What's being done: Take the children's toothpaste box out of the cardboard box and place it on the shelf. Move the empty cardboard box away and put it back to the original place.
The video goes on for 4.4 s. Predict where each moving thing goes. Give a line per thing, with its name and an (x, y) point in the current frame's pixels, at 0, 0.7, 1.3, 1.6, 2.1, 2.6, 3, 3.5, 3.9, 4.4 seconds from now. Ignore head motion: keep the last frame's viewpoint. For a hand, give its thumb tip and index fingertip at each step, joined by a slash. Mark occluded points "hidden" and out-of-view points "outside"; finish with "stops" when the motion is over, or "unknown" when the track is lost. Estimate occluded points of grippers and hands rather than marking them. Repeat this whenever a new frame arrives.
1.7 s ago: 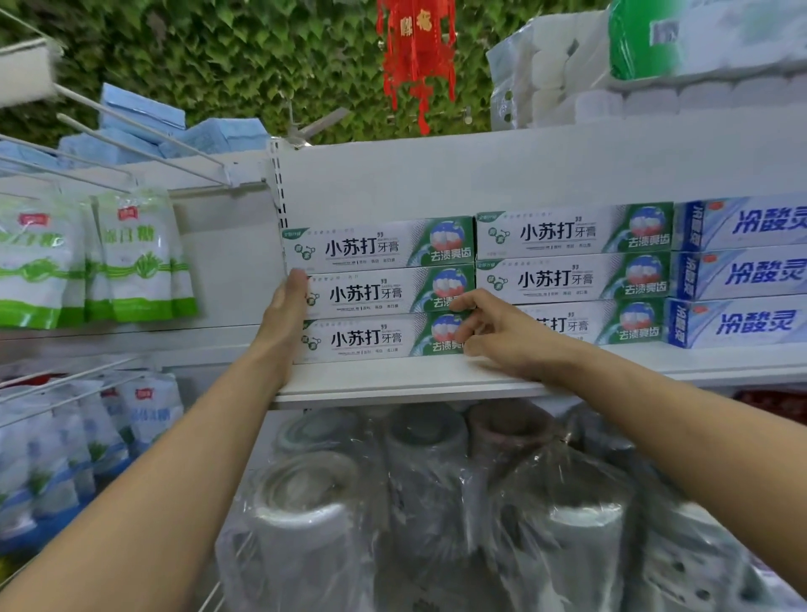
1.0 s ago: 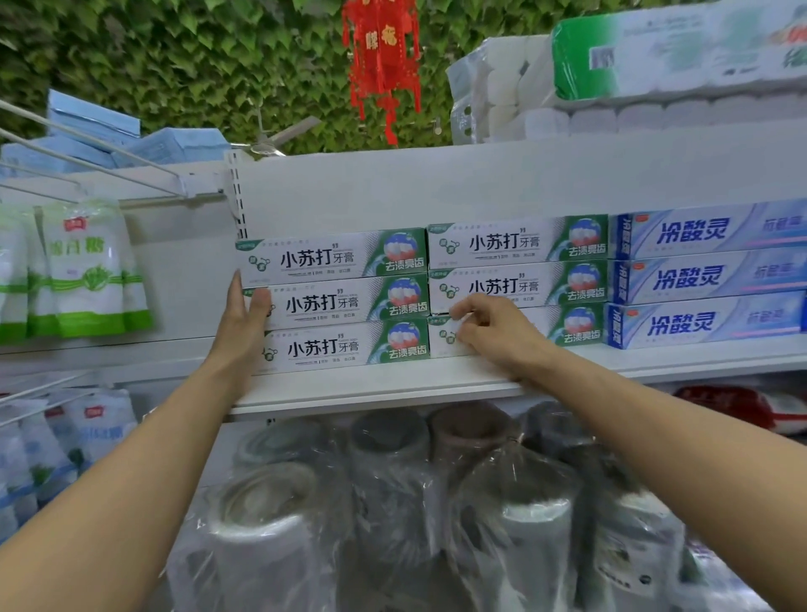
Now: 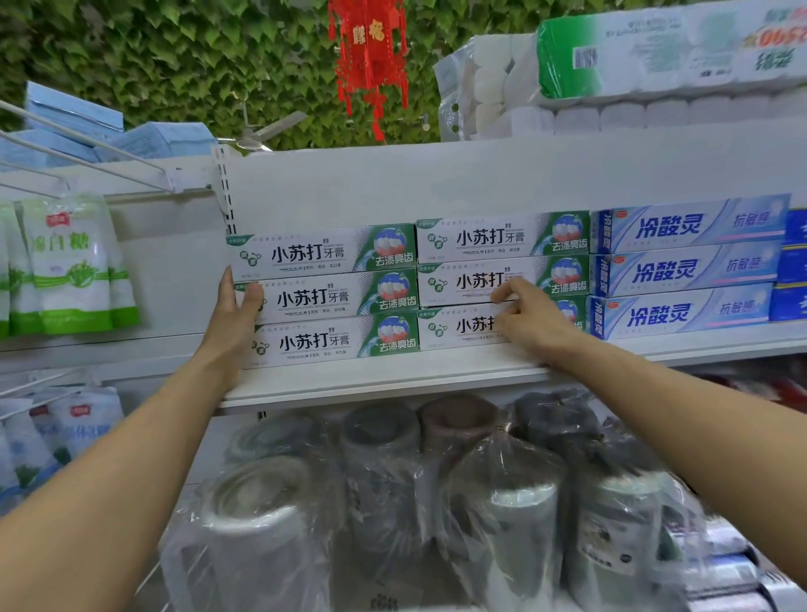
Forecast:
left hand: (253, 280)/(230, 263) (263, 284)/(223, 277) (427, 382)/(423, 357) (584, 575)/(560, 528) outside outside outside outside unknown
right hand: (503, 315)/(492, 300) (506, 337)/(503, 308) (601, 390)/(575, 349) (784, 571)/(716, 502) outside outside outside outside outside unknown

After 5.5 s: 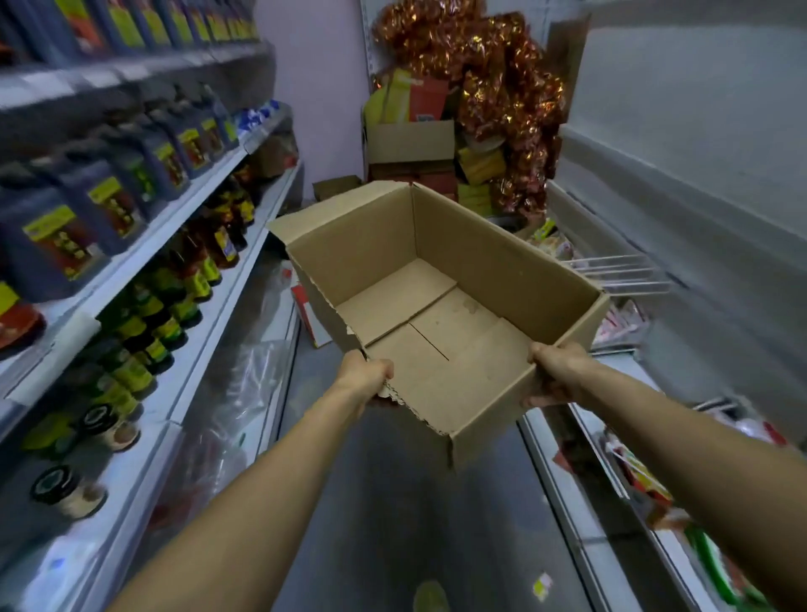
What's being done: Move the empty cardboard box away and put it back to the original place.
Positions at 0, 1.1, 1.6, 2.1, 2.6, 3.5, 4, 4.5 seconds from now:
large open cardboard box with spread flaps: (435, 309) (428, 164) (425, 190) (427, 206) stops
left hand: (393, 373)/(381, 366) (414, 190)/(413, 190) (411, 210)/(409, 212) (416, 226)/(408, 229) (411, 231)/(405, 230) (417, 217)/(416, 217) (419, 178)/(420, 179) (424, 141)/(429, 137)
right hand: (526, 361)/(534, 369) (462, 184)/(465, 188) (450, 209)/(453, 214) (451, 228)/(455, 230) (448, 230)/(454, 235) (451, 215)/(456, 222) (460, 181)/(464, 180) (463, 152)/(467, 145)

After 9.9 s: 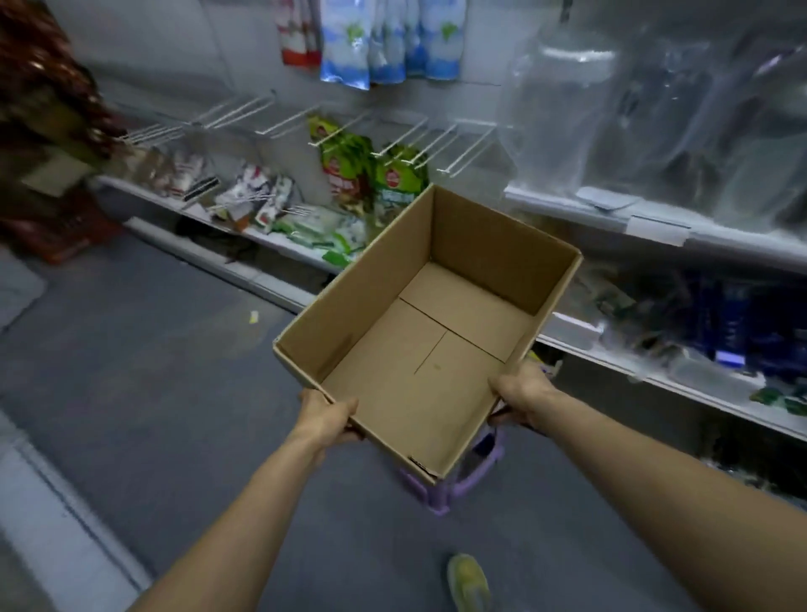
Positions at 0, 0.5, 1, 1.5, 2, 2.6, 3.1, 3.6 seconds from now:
smaller open cardboard box: (431, 331) (227, 260) (10, 224) outside outside outside outside outside
left hand: (352, 407)/(345, 404) (176, 346)/(167, 345) outside outside outside outside outside outside
right hand: (492, 384)/(495, 372) (289, 280)/(298, 277) (80, 234)/(91, 235) (4, 175)/(16, 178) outside outside outside outside/(5, 129)

